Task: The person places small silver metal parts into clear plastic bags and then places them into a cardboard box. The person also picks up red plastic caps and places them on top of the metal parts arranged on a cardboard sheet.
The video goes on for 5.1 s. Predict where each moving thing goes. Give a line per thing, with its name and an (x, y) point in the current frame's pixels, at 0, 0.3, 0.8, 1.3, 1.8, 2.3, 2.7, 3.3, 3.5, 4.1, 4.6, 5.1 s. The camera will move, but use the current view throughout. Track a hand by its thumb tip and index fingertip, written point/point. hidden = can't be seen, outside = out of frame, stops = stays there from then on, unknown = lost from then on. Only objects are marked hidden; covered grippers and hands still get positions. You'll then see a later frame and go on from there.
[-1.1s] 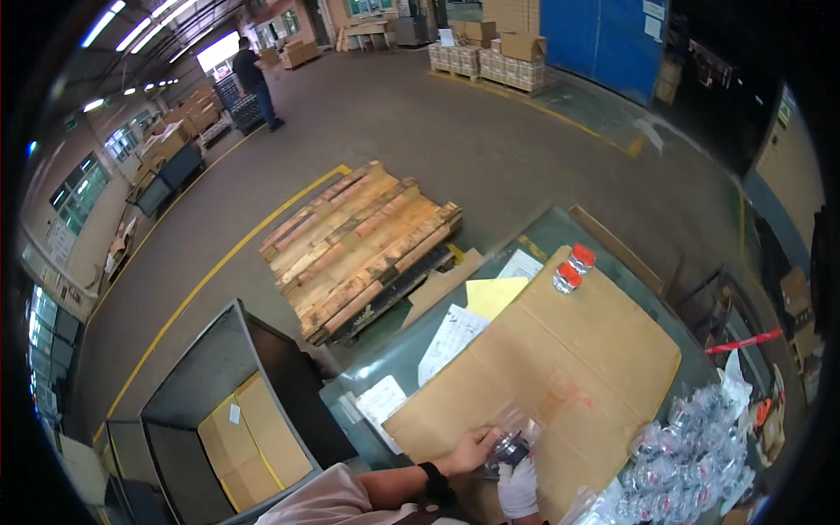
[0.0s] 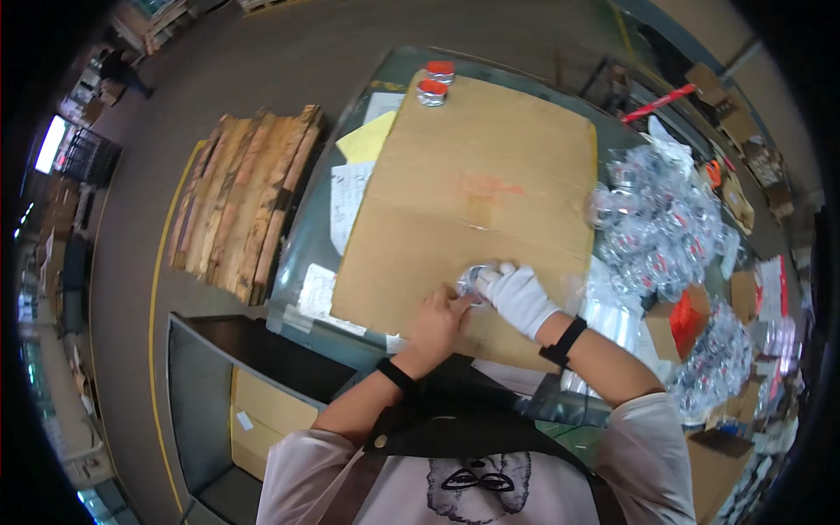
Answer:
silver metal part with red cap: (478, 280) (458, 286) (729, 380) (752, 355) hidden hidden hidden hidden hidden hidden hidden hidden
silver metal part with red cap: (432, 92) (432, 92) (432, 92) (432, 92) (432, 92) (432, 92) (431, 111) (442, 247) (448, 272) (450, 278) (585, 344) (758, 350)
clear plastic bag: (475, 282) (456, 287) (730, 378) (753, 354) hidden hidden hidden hidden hidden hidden hidden hidden
clear plastic bag: hidden hidden hidden (583, 334) (595, 358) (300, 206) (395, 236) (446, 243) (448, 274) (449, 278) (583, 343) (758, 348)
left hand: (466, 312)/(465, 300) (441, 288)/(437, 274) (552, 336)/(550, 336) (596, 339)/(588, 336) (594, 344)/(585, 320) (278, 236)/(285, 234) (413, 233)/(412, 233) (471, 283)/(476, 266) (419, 264)/(434, 259) (446, 312)/(442, 298) (463, 295)/(459, 282) (596, 345)/(588, 336)
right hand: (487, 292)/(482, 286) (463, 296)/(468, 293) (724, 383)/(721, 376) (740, 360)/(741, 359) (589, 322)/(586, 328) (448, 113)/(455, 111) (437, 115)/(441, 119) (436, 251)/(436, 251) (460, 290)/(467, 273) (454, 294)/(451, 288) (591, 352)/(583, 345) (741, 341)/(744, 345)

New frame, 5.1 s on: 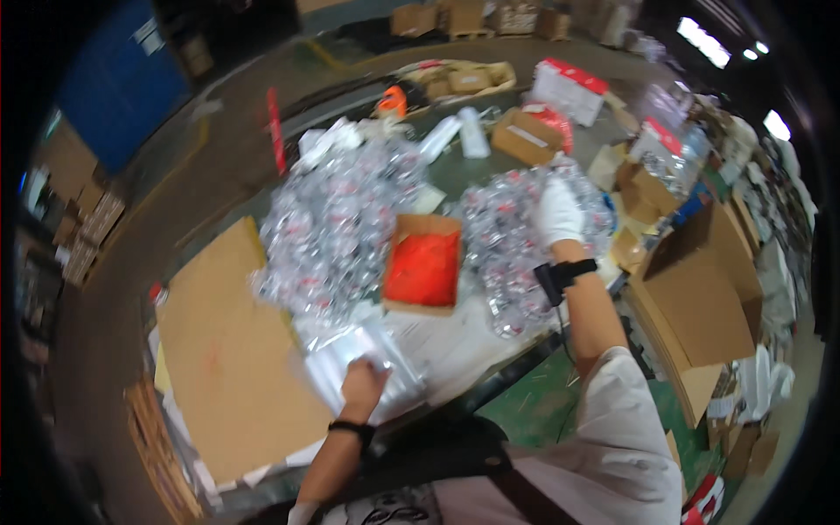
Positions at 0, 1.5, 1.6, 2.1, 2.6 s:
silver metal part with red cap: (159, 294) (184, 351) (188, 365) (233, 401) (236, 403)
clear plastic bag: (364, 366) (220, 405) (226, 403) (225, 404) (236, 399)
left hand: (383, 369)/(370, 368) (213, 401)/(223, 402) (220, 399)/(230, 399) (235, 419)/(228, 408) (240, 422)/(234, 406)
right hand: (527, 198)/(540, 194) (185, 355)/(185, 349) (193, 374)/(191, 365) (231, 406)/(233, 401) (246, 406)/(250, 386)

